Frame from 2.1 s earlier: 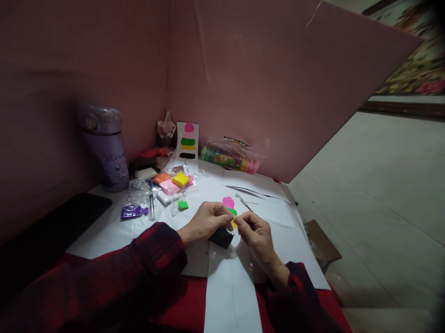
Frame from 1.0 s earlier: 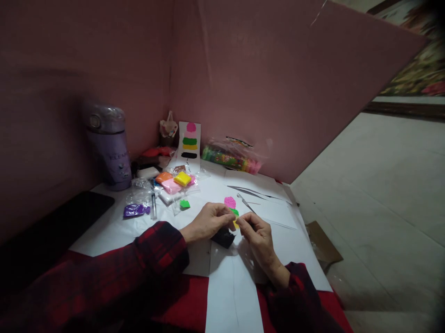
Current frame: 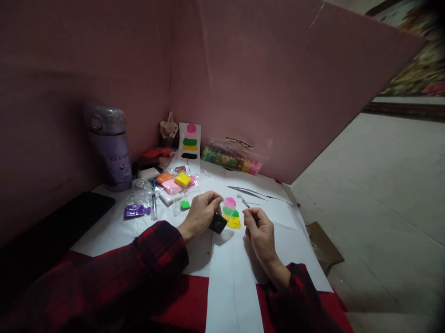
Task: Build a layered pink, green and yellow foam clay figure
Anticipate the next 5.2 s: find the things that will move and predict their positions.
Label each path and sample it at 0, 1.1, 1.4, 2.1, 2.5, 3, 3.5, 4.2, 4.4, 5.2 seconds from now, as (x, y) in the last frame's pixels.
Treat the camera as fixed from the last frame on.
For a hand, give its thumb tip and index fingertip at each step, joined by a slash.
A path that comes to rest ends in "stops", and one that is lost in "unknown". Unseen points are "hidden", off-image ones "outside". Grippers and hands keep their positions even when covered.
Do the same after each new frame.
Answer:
black clay in clear plastic packet: (218, 223) (178, 198) stops
small piece of black clay: hidden (253, 210) (250, 210) (248, 213) (246, 216) (249, 212) (250, 214) (245, 215) (244, 217) (240, 216)
left hand: (222, 198)/(223, 204) (212, 199)/(217, 195) (214, 201)/(221, 199) (213, 200)/(218, 200) (212, 201)/(217, 201) (212, 202)/(217, 203) (212, 203)/(218, 205) (213, 206)/(220, 207) (214, 207)/(220, 209) (214, 210)/(221, 212)
right hand: (244, 212)/(245, 216) (248, 208)/(249, 203) (253, 208)/(248, 212) (244, 211)/(241, 211) (241, 214)/(239, 215) (246, 211)/(241, 208) (244, 213)/(242, 208) (244, 213)/(237, 218) (239, 217)/(236, 217) (240, 217)/(232, 217)

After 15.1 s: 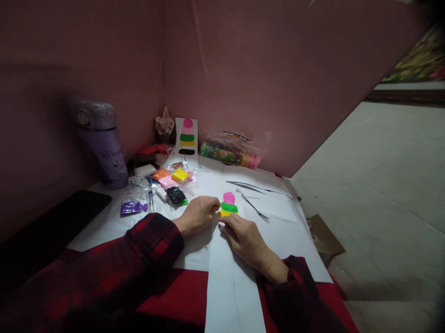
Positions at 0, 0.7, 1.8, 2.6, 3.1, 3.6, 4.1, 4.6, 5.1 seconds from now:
small piece of black clay: (223, 222) (223, 222) (223, 223) (223, 223) (235, 209) (242, 208) (243, 206) (242, 203) (255, 201)
left hand: (215, 207)/(219, 211) (215, 208)/(219, 212) (214, 208)/(220, 212) (215, 207)/(220, 211) (215, 205)/(220, 208) (214, 204)/(220, 206) (215, 205)/(221, 207) (214, 205)/(222, 206) (212, 195)/(216, 196)
right hand: (224, 227)/(218, 224) (224, 227)/(218, 225) (224, 229)/(218, 225) (224, 227)/(218, 224) (236, 211)/(229, 208) (245, 202)/(239, 209) (244, 202)/(238, 206) (242, 203)/(237, 199) (261, 196)/(252, 193)

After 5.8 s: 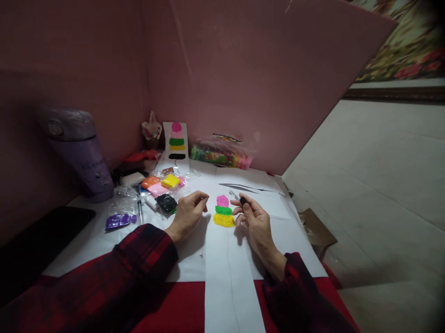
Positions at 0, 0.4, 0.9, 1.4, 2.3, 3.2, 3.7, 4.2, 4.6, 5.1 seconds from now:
small piece of black clay: (243, 202) (240, 211) (238, 207) (236, 208) (231, 217) (231, 222) (230, 220) (225, 217) (228, 218) (225, 213)
left hand: (207, 199)/(210, 201) (208, 199)/(211, 202) (209, 200)/(211, 203) (209, 201)/(211, 204) (208, 207)/(214, 207) (225, 220)/(229, 221) (227, 217)/(228, 226) (227, 216)/(225, 218) (227, 216)/(226, 219) (223, 209)/(222, 211)
right hand: (245, 201)/(240, 196) (237, 206)/(237, 213) (237, 206)/(233, 204) (235, 206)/(233, 208) (227, 215)/(227, 219) (227, 224)/(220, 214) (229, 222)/(224, 219) (226, 221)/(223, 217) (229, 219)/(225, 218) (231, 216)/(229, 215)

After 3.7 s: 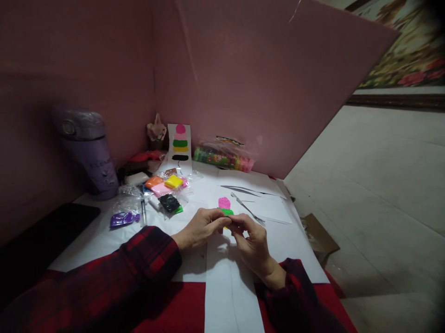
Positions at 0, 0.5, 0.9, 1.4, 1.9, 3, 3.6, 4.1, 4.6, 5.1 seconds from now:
left hand: (230, 219)/(230, 228) (229, 217)/(227, 220) (230, 218)/(228, 221) (225, 211)/(224, 213) (231, 219)/(229, 217) (230, 215)/(224, 214) (234, 220)/(231, 218) (233, 218)/(227, 219) (229, 215)/(225, 214) (234, 217)/(227, 220)
right hand: (231, 224)/(226, 220) (228, 223)/(225, 218) (231, 221)/(227, 219) (233, 218)/(231, 217) (230, 220)/(228, 216) (231, 221)/(230, 223) (232, 218)/(228, 218) (229, 222)/(226, 219) (233, 215)/(232, 218) (228, 220)/(227, 216)

